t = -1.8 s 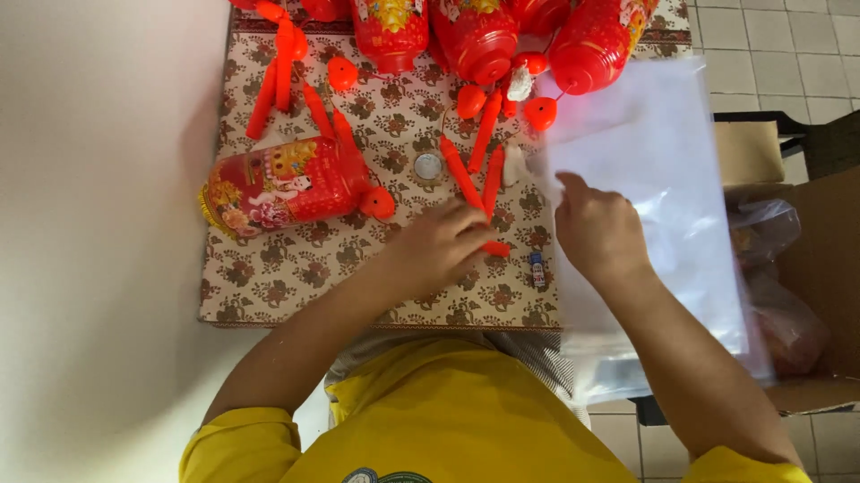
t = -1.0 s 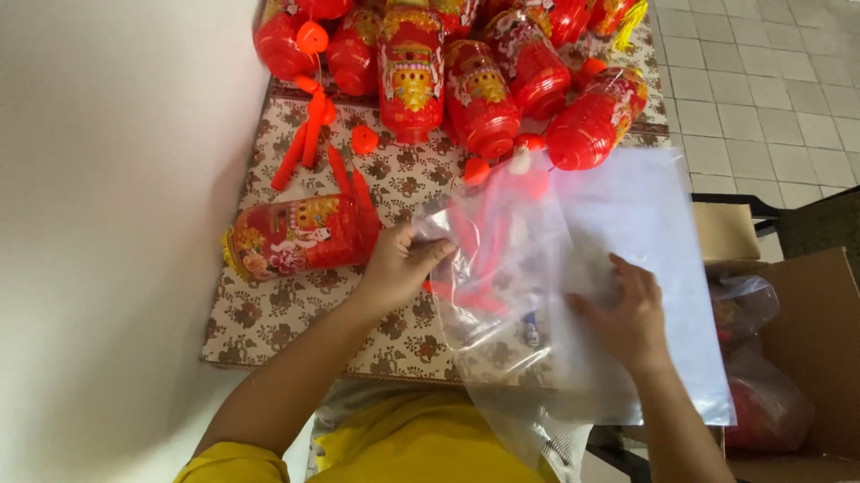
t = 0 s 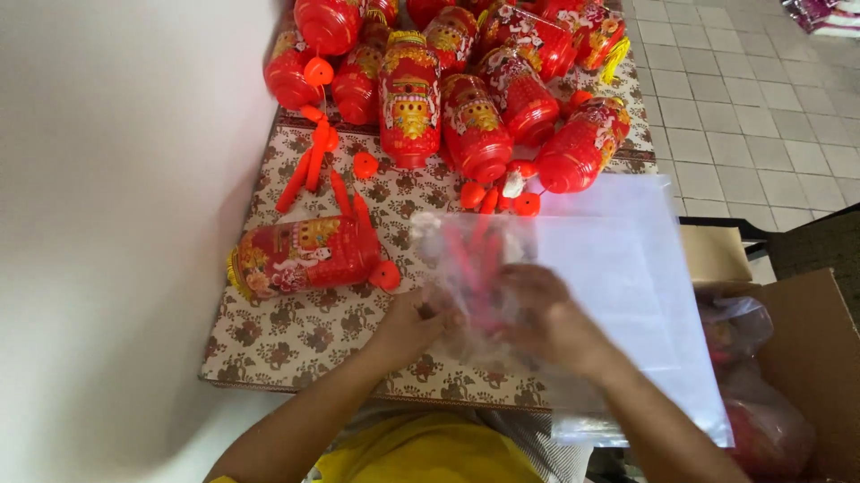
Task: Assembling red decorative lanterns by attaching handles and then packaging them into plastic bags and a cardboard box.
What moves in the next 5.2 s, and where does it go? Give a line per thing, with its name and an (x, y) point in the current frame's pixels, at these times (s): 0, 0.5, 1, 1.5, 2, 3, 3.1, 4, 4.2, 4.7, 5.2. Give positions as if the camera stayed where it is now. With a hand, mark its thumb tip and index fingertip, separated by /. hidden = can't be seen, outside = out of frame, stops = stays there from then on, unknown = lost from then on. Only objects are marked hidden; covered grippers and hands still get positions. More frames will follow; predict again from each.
red lantern with yellow tassel: (304, 255) (304, 255) (304, 255) (292, 239) (387, 261) (454, 309) (455, 312) (460, 304) (456, 280) (442, 361) (421, 437)
clear plastic bag: (537, 295) (542, 295) (544, 293) (564, 277) (542, 283) (578, 323) (584, 329) (538, 296) (525, 298) (494, 380) (487, 482)
red lantern handle stick: (453, 314) (453, 314) (453, 314) (453, 314) (440, 324) (450, 373) (438, 371) (425, 232) (421, 188) (447, 248) (496, 287)
left hand: (457, 315)/(447, 323) (467, 306)/(472, 327) (401, 276)/(406, 303) (321, 287)/(303, 201) (404, 310)/(398, 223) (451, 356)/(454, 268) (464, 365)/(463, 272) (450, 366)/(433, 257) (464, 346)/(444, 239) (413, 423)/(421, 341) outside/(397, 409)
right hand: (501, 316)/(501, 282) (474, 320)/(473, 306) (552, 287)/(558, 288) (564, 273)/(578, 267) (522, 280)/(527, 270) (456, 358)/(453, 258) (453, 367)/(448, 254) (516, 227)/(507, 240) (555, 254)/(526, 278) (515, 373)/(524, 266) (507, 341)/(488, 300)

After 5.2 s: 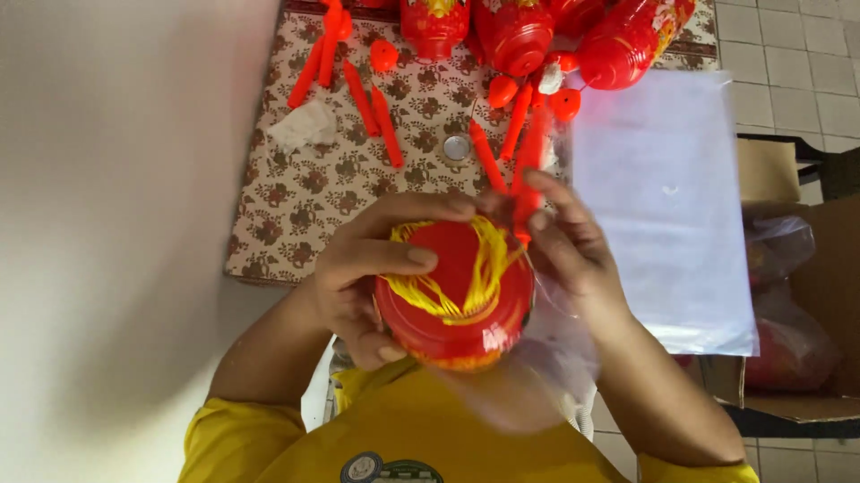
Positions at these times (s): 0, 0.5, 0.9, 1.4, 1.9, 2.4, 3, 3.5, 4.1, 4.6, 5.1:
red lantern with yellow tassel: (454, 291) (434, 206) (455, 180) (459, 280) (451, 390) (497, 427) (512, 342) (489, 350) (489, 391) (488, 379) (532, 363)
clear plastic bag: (517, 349) (502, 280) (516, 269) (519, 273) (476, 403) (488, 416) (528, 305) (498, 307) (487, 351) (482, 355) (526, 349)
red lantern handle stick: (532, 172) (609, 188) (549, 253) (534, 312) hidden hidden hidden hidden hidden hidden (572, 417)
left hand: (396, 345)/(430, 259) (399, 269)/(404, 168) (433, 249)/(435, 153) (341, 406)/(432, 275) (400, 354)/(402, 363) (288, 354)/(355, 335) (429, 298)/(418, 332) (430, 285)/(424, 327) (455, 361)/(460, 373) (414, 306)/(426, 330) (492, 331)/(488, 290)
right hand: (542, 224)/(523, 184) (551, 221)/(534, 215) (568, 271)/(548, 254) (636, 250)/(614, 255) (564, 449)/(541, 387) (598, 461)/(591, 450) (617, 318)/(642, 291) (528, 362)/(536, 345) (519, 344)/(522, 302) (491, 432)/(504, 349) (631, 287)/(608, 314)

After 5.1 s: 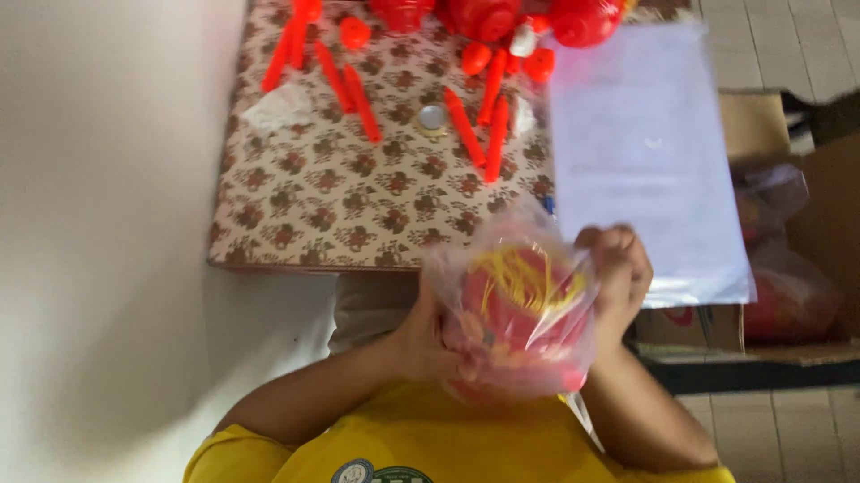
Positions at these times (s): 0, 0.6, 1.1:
red lantern with yellow tassel: (517, 315) outside (809, 253)
clear plastic bag: (511, 302) outside (808, 246)
red lantern handle stick: (570, 377) outside hidden
left hand: (473, 284)/(469, 247) outside (782, 275)/(778, 242)
right hand: (613, 228)/(592, 260) outside (743, 315)/(751, 319)

